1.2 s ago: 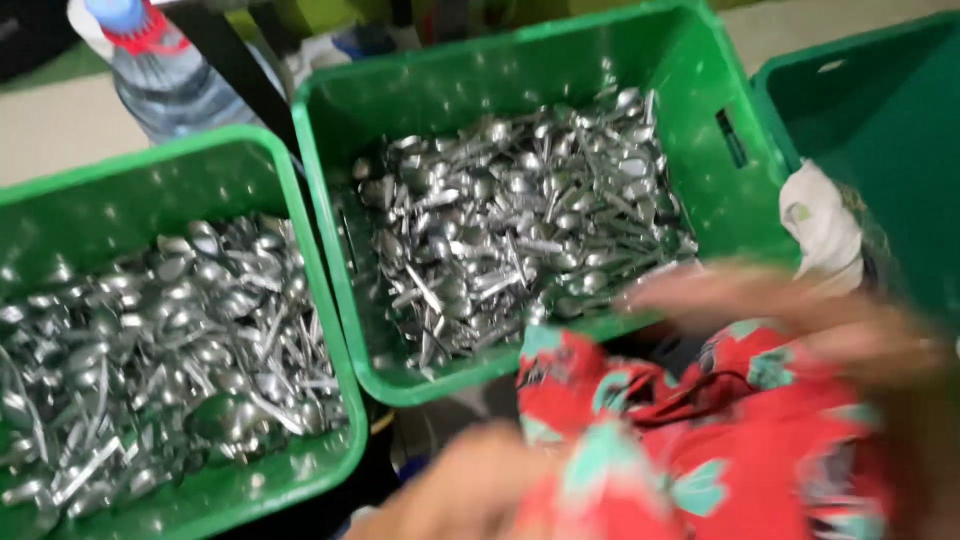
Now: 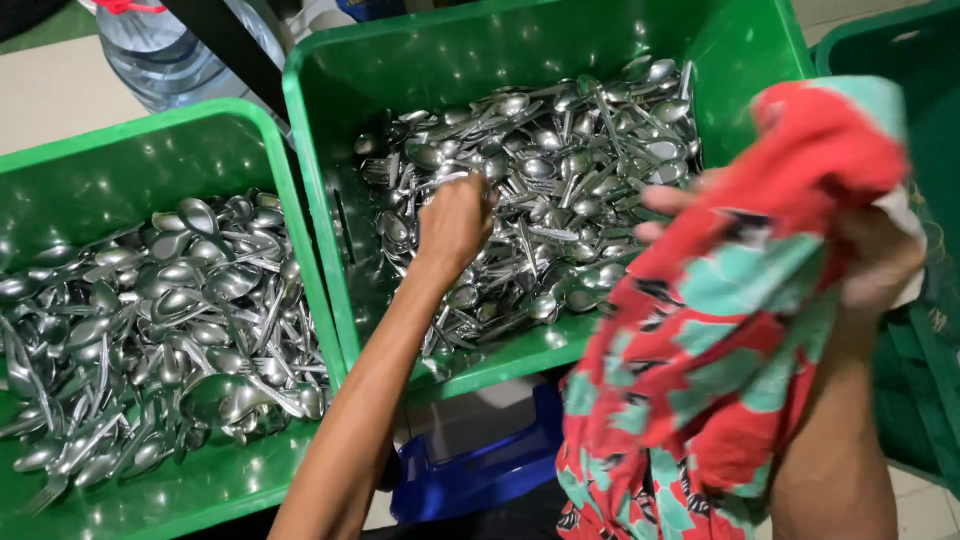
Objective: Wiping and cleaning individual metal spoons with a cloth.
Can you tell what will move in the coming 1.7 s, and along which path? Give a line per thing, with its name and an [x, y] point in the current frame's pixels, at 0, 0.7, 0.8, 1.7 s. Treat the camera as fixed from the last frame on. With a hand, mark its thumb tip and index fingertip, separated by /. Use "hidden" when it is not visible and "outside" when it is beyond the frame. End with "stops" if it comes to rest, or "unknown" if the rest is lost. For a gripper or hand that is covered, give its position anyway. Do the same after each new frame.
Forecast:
red and teal floral cloth: [720, 322] [692, 314] [672, 357] [638, 357]
metal spoon: hidden [407, 178] [421, 184] [463, 212]
left hand: [477, 195]/[480, 196] [421, 207]/[423, 198] [435, 207]/[430, 207] [450, 211]/[460, 210]
right hand: [834, 215]/[750, 121] [718, 120]/[679, 131] [610, 153]/[594, 163] [570, 179]/[554, 198]

